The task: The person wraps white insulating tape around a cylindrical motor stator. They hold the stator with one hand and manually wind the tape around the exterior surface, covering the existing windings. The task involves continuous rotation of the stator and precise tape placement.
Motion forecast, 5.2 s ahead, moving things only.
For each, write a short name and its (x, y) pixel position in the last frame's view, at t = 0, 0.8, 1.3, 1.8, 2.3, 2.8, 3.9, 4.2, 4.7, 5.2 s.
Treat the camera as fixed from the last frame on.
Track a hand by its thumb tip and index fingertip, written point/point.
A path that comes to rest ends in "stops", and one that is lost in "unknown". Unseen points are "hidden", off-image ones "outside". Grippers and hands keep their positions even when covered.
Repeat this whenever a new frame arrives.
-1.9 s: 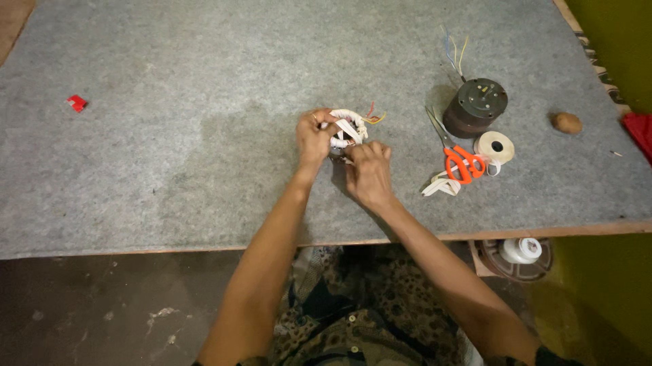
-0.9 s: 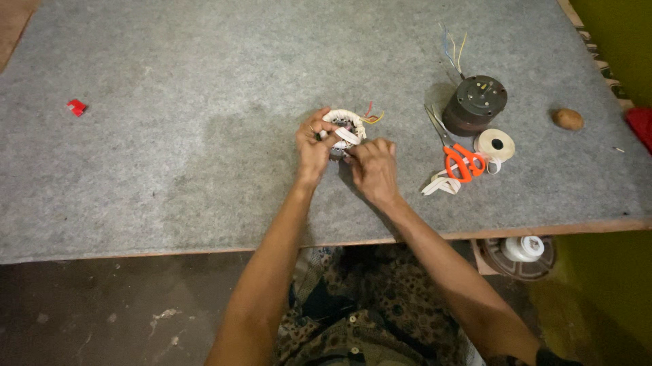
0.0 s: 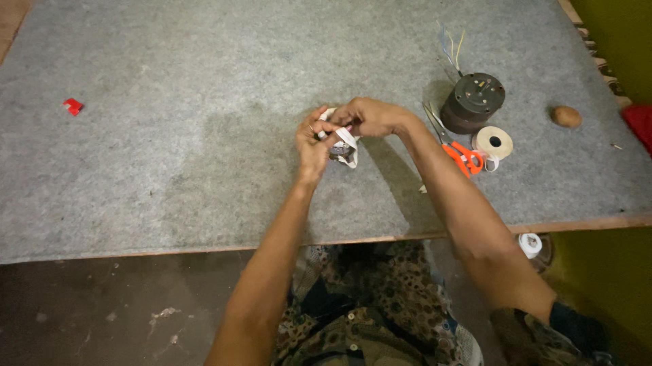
strip of white insulating tape: (347, 141) (349, 141) (349, 142) (349, 144) (351, 145) (350, 145) (349, 147) (350, 147) (346, 141) (346, 117)
left hand: (344, 132)/(339, 128) (346, 136)/(342, 129) (345, 139)/(342, 130) (349, 142)/(344, 131) (350, 144)/(346, 136) (346, 144)/(344, 135) (343, 145)/(341, 138) (343, 146)/(341, 139) (345, 150)/(346, 137) (342, 153)/(348, 138)
right hand: (348, 138)/(333, 132) (349, 123)/(343, 118) (350, 113)/(348, 109) (347, 114)/(343, 106) (350, 110)/(344, 106) (341, 106)/(341, 105) (344, 133)/(339, 131) (340, 125)/(333, 121) (350, 100)/(345, 100) (353, 76)/(349, 76)

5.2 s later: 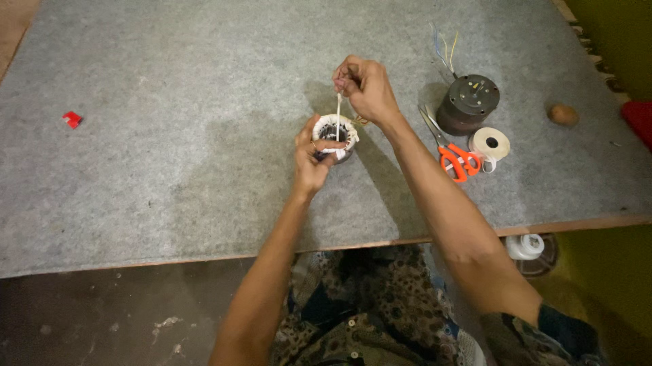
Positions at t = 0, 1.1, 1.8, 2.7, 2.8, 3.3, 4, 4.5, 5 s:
left hand: (336, 158)/(341, 143) (340, 117)/(339, 113) (359, 173)/(320, 110) (346, 161)/(332, 112) (345, 161)/(331, 113) (339, 143)/(330, 123) (343, 114)/(345, 110) (353, 164)/(337, 100) (364, 159)/(327, 113)
right hand: (344, 82)/(339, 82) (356, 117)/(358, 91) (336, 128)/(330, 121) (345, 111)/(346, 117) (347, 108)/(349, 113) (337, 113)/(338, 116) (343, 130)/(343, 114) (339, 122)/(338, 119) (337, 108)/(337, 118)

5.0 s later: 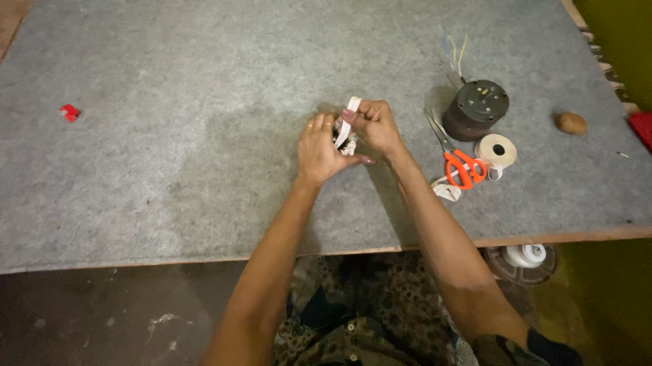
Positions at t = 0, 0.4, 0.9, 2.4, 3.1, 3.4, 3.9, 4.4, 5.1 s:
strip of white insulating tape: (346, 122) (348, 122) (350, 121) (342, 115) (354, 129) (345, 150) (343, 159) (348, 148) (344, 149)
left hand: (370, 163)/(333, 116) (366, 157)/(331, 112) (360, 155)/(337, 112) (339, 140)/(338, 133) (335, 140)/(334, 139) (338, 141)/(335, 139) (335, 142)/(336, 139) stops
right hand: (343, 111)/(343, 121) (345, 106)/(344, 115) (350, 98)/(348, 107) (340, 119)/(344, 122) (356, 139)/(354, 135) (363, 184)/(359, 178) (358, 201)/(351, 196) (365, 176)/(361, 169) (351, 176)/(351, 170)

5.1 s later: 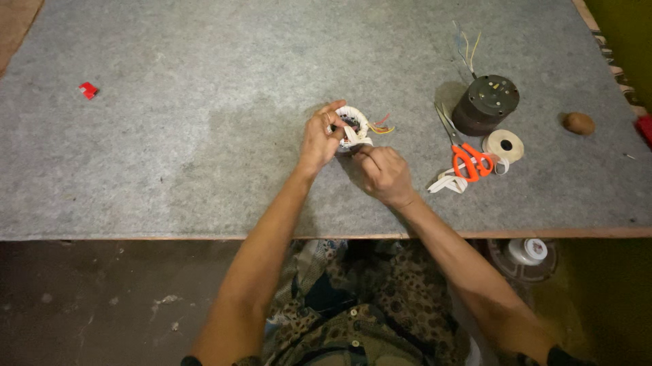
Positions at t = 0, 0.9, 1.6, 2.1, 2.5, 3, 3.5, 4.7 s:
right hand: (360, 165)/(361, 158) (360, 162)/(365, 157) (351, 158)/(360, 160) (351, 157)/(357, 159) (352, 155)/(358, 159) (348, 151)/(355, 155) (354, 157)/(355, 152) (358, 157)/(353, 150)

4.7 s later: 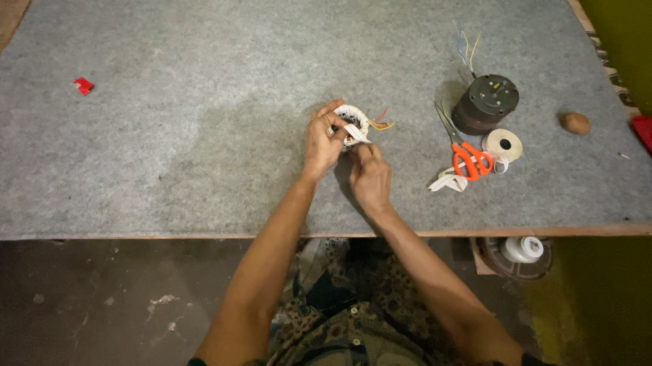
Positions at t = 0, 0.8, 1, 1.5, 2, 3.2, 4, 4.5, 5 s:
strip of white insulating tape: (356, 133) (352, 131) (352, 133) (353, 147) (354, 151) (350, 149) stops
left hand: (345, 129)/(347, 127) (341, 130)/(346, 126) (346, 130)/(348, 126) (344, 142)/(346, 134) stops
right hand: (358, 156)/(353, 149) (354, 148)/(357, 147) (352, 156)/(353, 150) (378, 122)/(383, 119) (354, 134)/(341, 132) (351, 127)/(352, 123) (363, 114)/(371, 113) (349, 153)/(355, 155) (349, 153)/(357, 158)

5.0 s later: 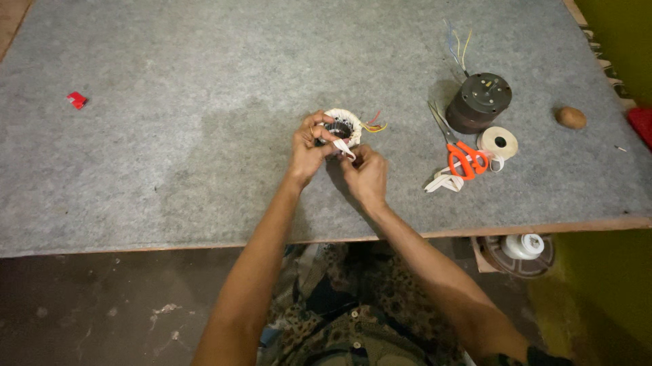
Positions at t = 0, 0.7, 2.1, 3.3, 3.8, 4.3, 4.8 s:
right hand: (344, 156)/(351, 160) (345, 165)/(344, 155) (338, 136)/(336, 133) (339, 134)/(336, 132) (339, 133)/(338, 130) (344, 125)/(335, 117) (346, 112)/(345, 109)

